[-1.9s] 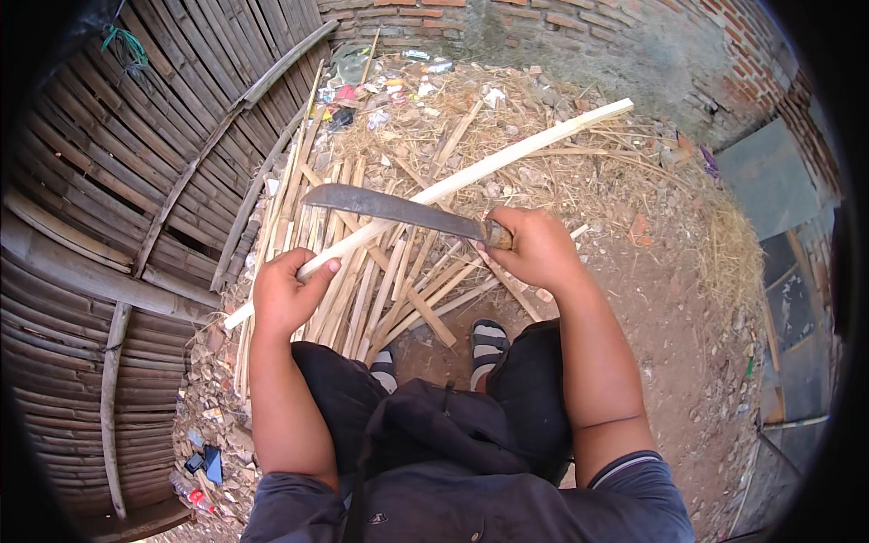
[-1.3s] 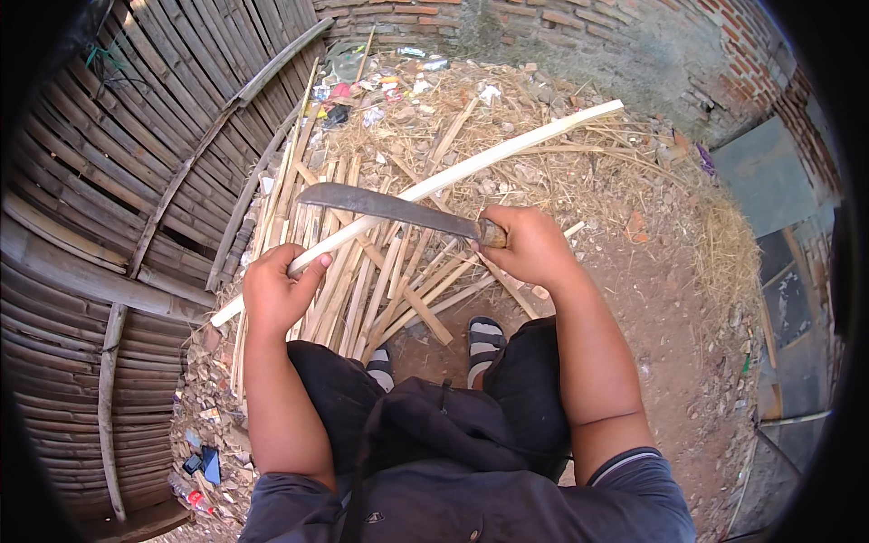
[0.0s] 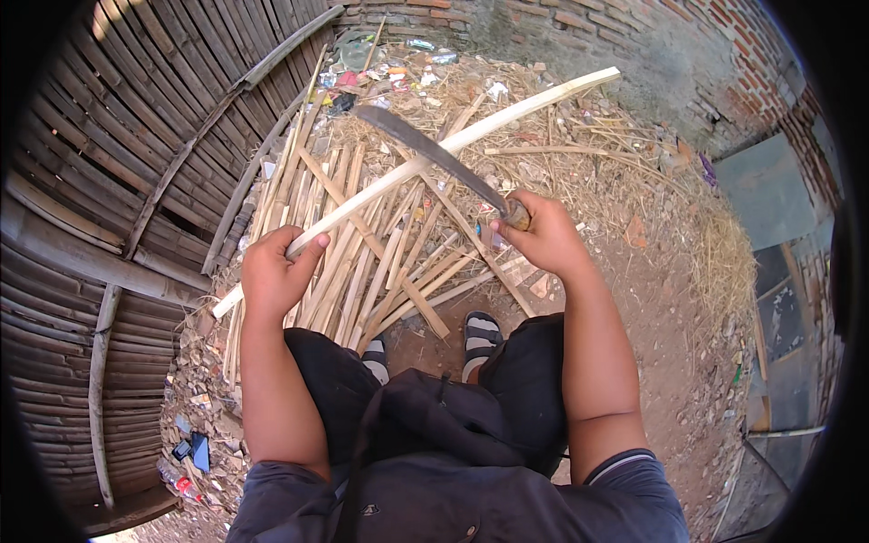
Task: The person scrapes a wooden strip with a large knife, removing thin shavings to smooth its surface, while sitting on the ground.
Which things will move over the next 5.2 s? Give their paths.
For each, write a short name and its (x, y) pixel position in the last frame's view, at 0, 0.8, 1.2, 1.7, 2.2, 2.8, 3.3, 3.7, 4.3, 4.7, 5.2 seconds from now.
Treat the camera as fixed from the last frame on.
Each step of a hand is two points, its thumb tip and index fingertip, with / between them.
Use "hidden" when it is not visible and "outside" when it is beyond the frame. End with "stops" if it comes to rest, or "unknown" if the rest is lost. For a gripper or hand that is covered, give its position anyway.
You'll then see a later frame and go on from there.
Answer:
large knife with wooden handle: (449, 163) (516, 120) (479, 133) (409, 211) (396, 224) (401, 219) (447, 160) (499, 124) (518, 118) (463, 153) (440, 173)
long pale wooden strip: (409, 171) (415, 170) (415, 177) (432, 191) (443, 180) (426, 181) (420, 176) (407, 164) (416, 174) stops
left hand: (326, 242)/(303, 244) (329, 237)/(308, 242) (328, 244)/(307, 248) (338, 257)/(316, 254) (343, 252)/(321, 248) (337, 241)/(315, 242) (342, 240)/(322, 248) (325, 238)/(304, 246) stops
right hand: (494, 226)/(505, 210) (527, 199)/(541, 190) (510, 205)/(523, 198) (485, 244)/(493, 223) (483, 253)/(484, 230) (483, 253)/(485, 231) (489, 231)/(499, 214) (509, 206)/(523, 195) (529, 200)/(543, 193) (506, 220)/(517, 202) (502, 226)/(514, 208)

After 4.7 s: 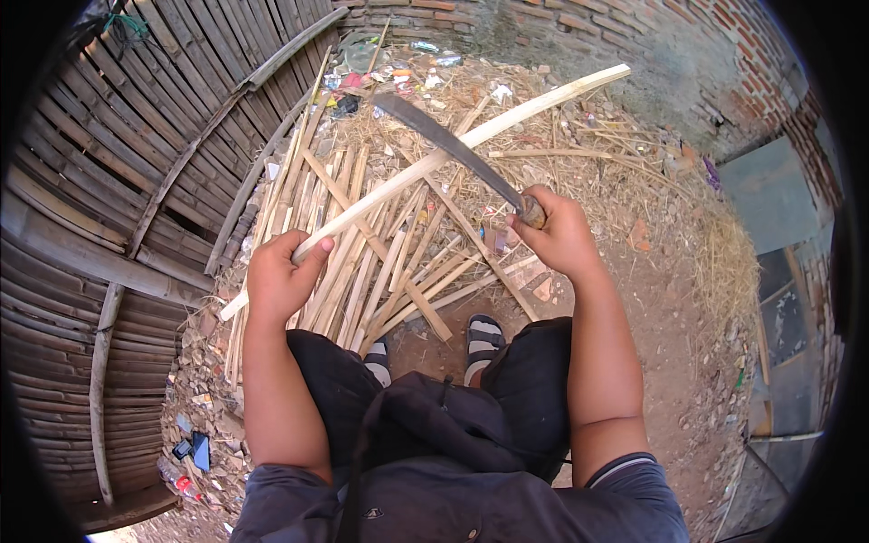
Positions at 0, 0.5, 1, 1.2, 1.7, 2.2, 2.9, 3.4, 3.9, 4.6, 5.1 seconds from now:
large knife with wooden handle: (466, 156) (443, 176) (426, 192) (522, 116) (508, 128) (481, 147) (450, 164) (425, 216) (419, 245) (450, 199) (476, 180)
long pale wooden strip: (415, 172) (419, 174) (428, 174) (418, 170) (420, 170) (420, 171) (404, 179) (406, 217) (411, 230) (405, 223) (406, 218)
left hand: (330, 243)/(311, 251) (332, 243)/(313, 252) (332, 245)/(313, 255) (332, 242)/(313, 253) (331, 241)/(314, 251) (334, 242)/(316, 249) (322, 253)/(296, 268) (324, 287)/(302, 299) stops
right hand: (509, 223)/(520, 205) (505, 229)/(517, 211) (502, 232)/(512, 213) (536, 198)/(550, 190) (531, 203)/(543, 188) (520, 218)/(527, 198) (506, 231)/(520, 211) (487, 261)/(496, 243) (495, 271)/(494, 250) (507, 254)/(513, 236) (515, 243)/(529, 229)

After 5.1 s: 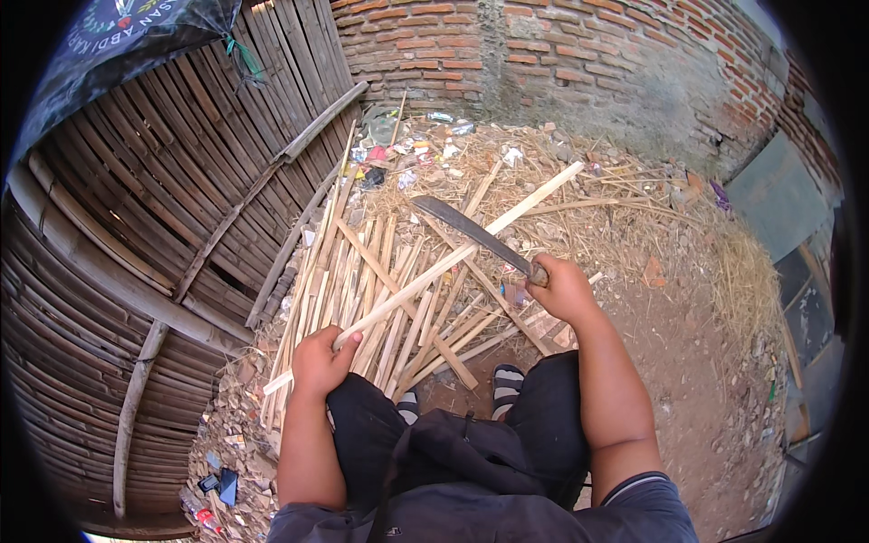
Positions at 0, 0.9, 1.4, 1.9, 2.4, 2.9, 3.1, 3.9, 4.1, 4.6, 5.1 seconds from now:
large knife with wooden handle: (485, 239) (487, 234) (494, 225) (493, 230) (480, 241) (516, 190) (498, 215) (421, 217) (423, 214) (407, 219) (409, 222)
long pale wooden strip: (428, 276) (440, 279) (442, 273) (437, 268) (443, 273) (378, 198) (386, 180) (379, 226) (378, 213) (364, 203) (364, 194)
left hand: (359, 336)/(340, 348) (380, 332)/(358, 342) (378, 332)/(359, 340) (379, 335)/(361, 339) (379, 336)/(363, 340) (353, 287)/(339, 302) (398, 262)/(369, 277) (408, 279)/(387, 278) (408, 276)/(387, 275) (397, 274)/(377, 274) (397, 277)/(382, 275)
right hand: (523, 290)/(533, 277) (520, 290)/(526, 276) (516, 290)/(525, 274) (519, 289)/(528, 274) (513, 295)/(524, 281) (507, 263)/(514, 263) (469, 244)/(468, 251) (455, 461)/(480, 433) (463, 467)/(483, 443) (541, 469)/(562, 461) outside

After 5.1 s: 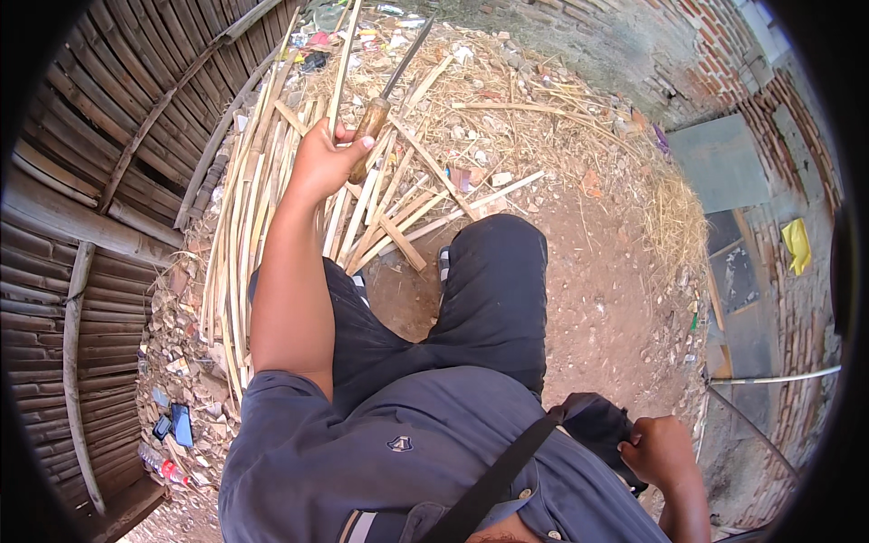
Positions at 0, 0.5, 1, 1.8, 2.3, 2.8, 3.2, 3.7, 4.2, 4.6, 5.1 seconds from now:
large knife with wooden handle: (391, 84) (425, 100) (422, 102) (418, 100) (416, 100) (447, 92) (535, 71) (384, 135) (413, 115) (501, 68) (505, 69)
long pale wooden strip: (346, 52) (391, 64) (404, 43) (397, 36) (384, 60) (405, 43) (374, 34) (404, 90) (425, 111) (401, 102) (396, 98)
left hand: (371, 138)/(352, 138) (392, 149)/(370, 144) (389, 160)/(367, 153) (387, 153)/(364, 150) (389, 158)/(365, 159) (401, 156)/(383, 150) (331, 114)/(304, 141) (347, 151)/(317, 167) (371, 165)/(345, 169) (338, 161)/(315, 171) (330, 158)/(310, 163)
right hand: (622, 449)/(636, 447) (586, 426)/(596, 415) (493, 511)/(469, 506) outside (346, 473)/(345, 450) (403, 122)/(394, 137) (502, 105)/(503, 104) (453, 174)/(458, 150) (474, 160)/(478, 144) (506, 133)/(513, 124) (512, 133)/(521, 128)

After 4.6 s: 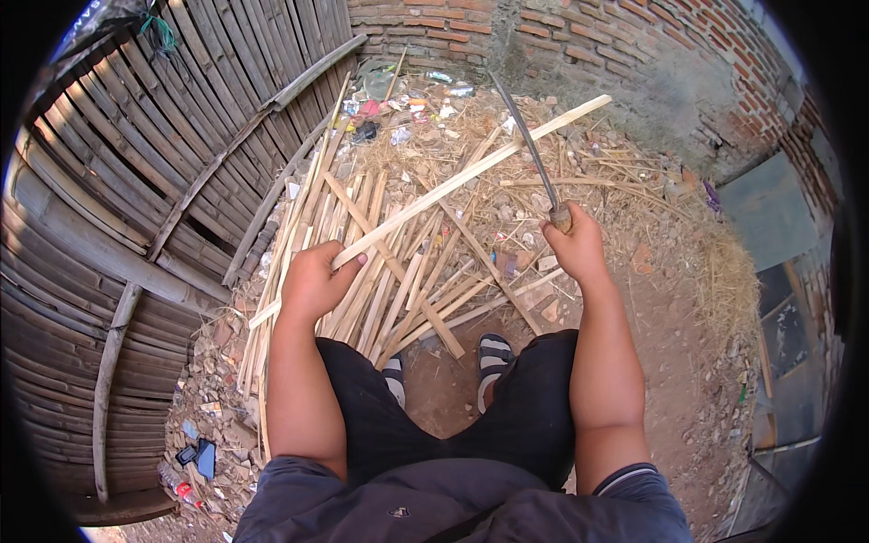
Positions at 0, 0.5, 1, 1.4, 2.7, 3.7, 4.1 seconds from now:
large knife with wooden handle: (534, 153) (539, 153) (458, 199) (432, 233) (452, 214) (440, 222) (488, 179)
long pale wooden strip: (429, 198) (425, 193) (428, 198) (439, 209) (438, 204) (447, 211) (439, 210)
right hand: (540, 228)/(548, 215) (547, 226)/(557, 219) (515, 250)/(526, 233) (505, 265)/(509, 246) (511, 256)/(519, 236) (507, 263)/(513, 244) (520, 249)/(526, 233)

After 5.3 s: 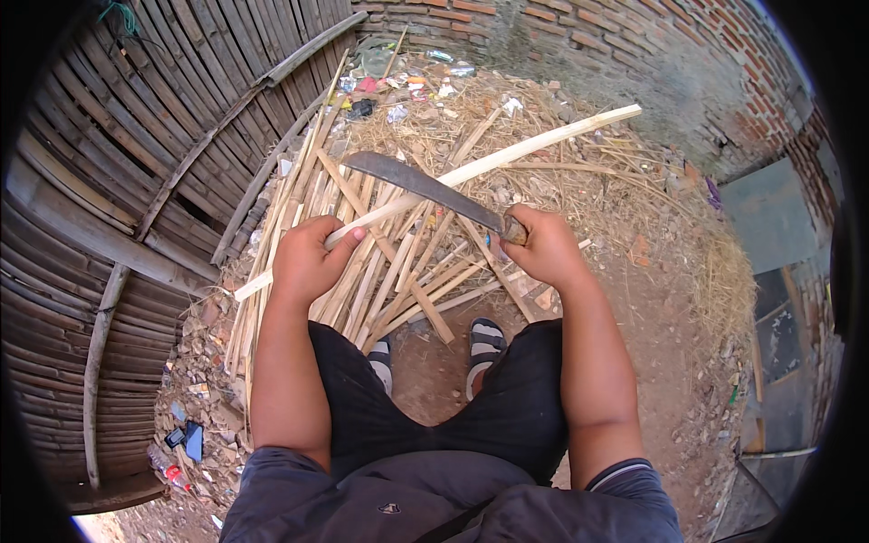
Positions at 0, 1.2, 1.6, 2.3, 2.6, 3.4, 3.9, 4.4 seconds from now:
large knife with wooden handle: (441, 194) (486, 153) (468, 167) (490, 150) (508, 140) (440, 197) (455, 186) (444, 191)
right hand: (503, 244)/(510, 223) (518, 227)/(531, 213) (516, 230)/(527, 213) (523, 223)/(532, 210) (528, 217)/(539, 203) (508, 244)/(517, 224) (515, 238)/(524, 222) (506, 242)/(517, 226)

